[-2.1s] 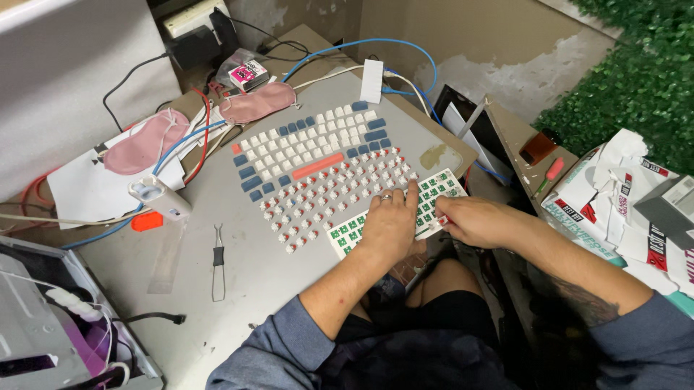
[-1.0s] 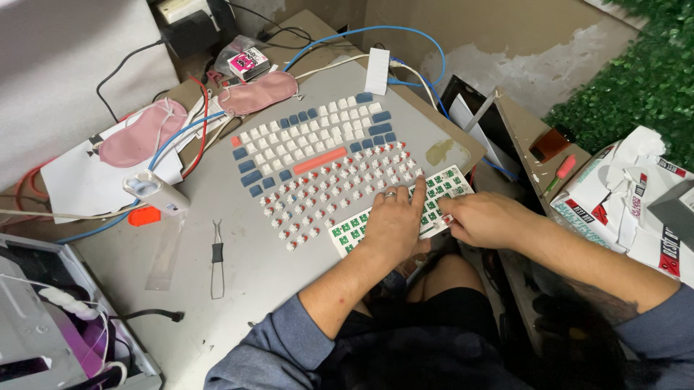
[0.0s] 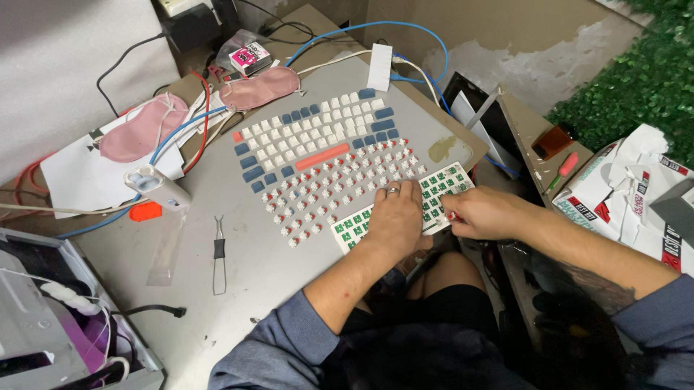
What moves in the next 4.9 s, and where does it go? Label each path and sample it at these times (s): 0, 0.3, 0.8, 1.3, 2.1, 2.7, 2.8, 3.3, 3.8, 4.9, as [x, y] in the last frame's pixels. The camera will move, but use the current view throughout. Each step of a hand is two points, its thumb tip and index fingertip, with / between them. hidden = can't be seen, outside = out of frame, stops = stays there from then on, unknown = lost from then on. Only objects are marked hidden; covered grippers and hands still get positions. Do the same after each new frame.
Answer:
white keyboard base with green sockets: [404, 209] [404, 209] [404, 211] [405, 210] [329, 293] [295, 316] stops
red plastic switch puller: [452, 217] [452, 217] [454, 217] [455, 216] [419, 225] [362, 221] [362, 223] [364, 224] [363, 229] [384, 222]
small white and red key switch: hidden hidden hidden hidden [397, 226] [343, 225] [342, 227] [346, 225] hidden hidden
left hand: [427, 243]/[410, 186] [427, 245]/[410, 184] [428, 247]/[411, 185] [426, 248]/[411, 185] [349, 329]/[333, 253] [327, 285]/[310, 246] [330, 250]/[323, 230] [344, 234]/[339, 224] [347, 241]/[335, 232] [346, 230]/[339, 226]
right hand: [456, 227]/[458, 217] [455, 227]/[458, 218] [453, 228]/[456, 216] [454, 227]/[457, 215] [408, 236]/[408, 219] [351, 234]/[345, 218] [351, 234]/[345, 218] [353, 235]/[348, 218] [356, 239]/[350, 223] [387, 232]/[389, 225]

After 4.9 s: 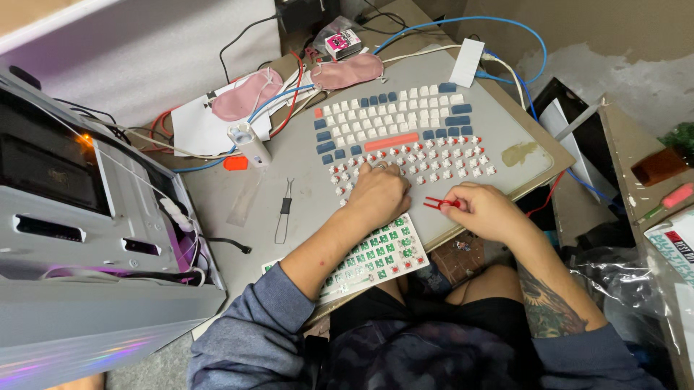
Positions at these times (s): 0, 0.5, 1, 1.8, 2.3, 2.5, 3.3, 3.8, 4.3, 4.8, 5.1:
white keyboard base with green sockets: [348, 261] [348, 261] [348, 261] [348, 261] [348, 261] [348, 261] [348, 261] [348, 261] [350, 259] [352, 252] [364, 242]
red plastic switch puller: [445, 203] [419, 198] [423, 196] [417, 195] [440, 200] [439, 200] [437, 193] [442, 195] [450, 195] [448, 201] [461, 201]
small white and red key switch: hidden hidden [404, 197] [406, 194] [429, 191] [426, 193] [425, 190] [425, 188] stops
left hand: [406, 201]/[400, 197] [363, 202]/[362, 196] [383, 211]/[380, 198] [395, 206]/[392, 197] [411, 196]/[402, 182] [408, 188]/[401, 180] [397, 206]/[394, 198] [387, 216]/[378, 200] [389, 250]/[378, 211] [392, 277]/[394, 206] [408, 271]/[408, 197]
right hand: [445, 212]/[449, 207] [413, 203]/[410, 196] [412, 201]/[412, 189] [410, 201]/[410, 190] [434, 199]/[434, 186] [431, 202]/[431, 189] [429, 198]/[428, 186] [428, 197]/[431, 185] [441, 202]/[446, 186] [456, 211]/[458, 194] [465, 210]/[470, 196]

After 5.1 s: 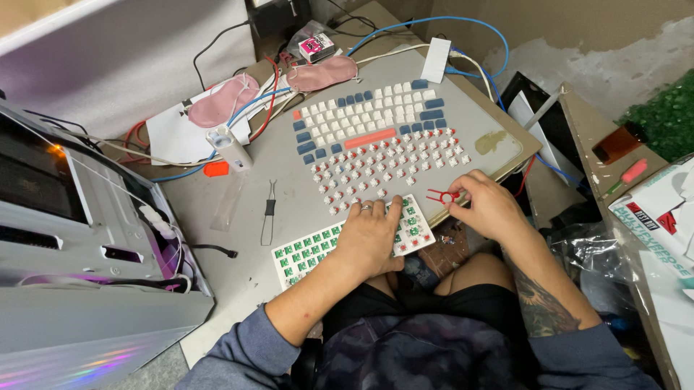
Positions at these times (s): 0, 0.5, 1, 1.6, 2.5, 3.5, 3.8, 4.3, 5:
small white and red key switch: [410, 181] [410, 181] [413, 186] [411, 187] [413, 186] [424, 183] [426, 182] [429, 180] [433, 179]
left hand: [398, 270]/[393, 197] [398, 265]/[387, 199] [368, 195]/[367, 190] [357, 209]/[351, 198] [374, 201]/[371, 194] [362, 177]/[360, 169] [355, 200]/[350, 191] [357, 201]/[353, 191] [367, 209]/[363, 194]
right hand: [449, 206]/[453, 192] [444, 201]/[444, 185] [419, 194]/[416, 183] [415, 194]/[414, 184] [416, 195]/[415, 181] [426, 192]/[426, 182] [429, 190]/[429, 180] [431, 187]/[431, 178] [469, 174]/[470, 160]

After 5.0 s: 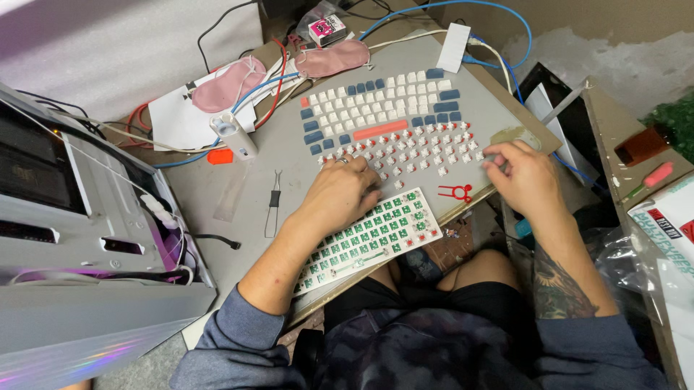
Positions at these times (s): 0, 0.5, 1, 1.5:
red plastic switch puller: [458, 193] [456, 191] [467, 188] [476, 188]
left hand: [376, 199]/[373, 184] [379, 215]/[378, 198] [401, 227]/[402, 198] [374, 242]/[365, 196]
right hand: [483, 165]/[485, 151] [463, 193]/[463, 175] [466, 199]/[472, 179] [475, 195]/[479, 184]

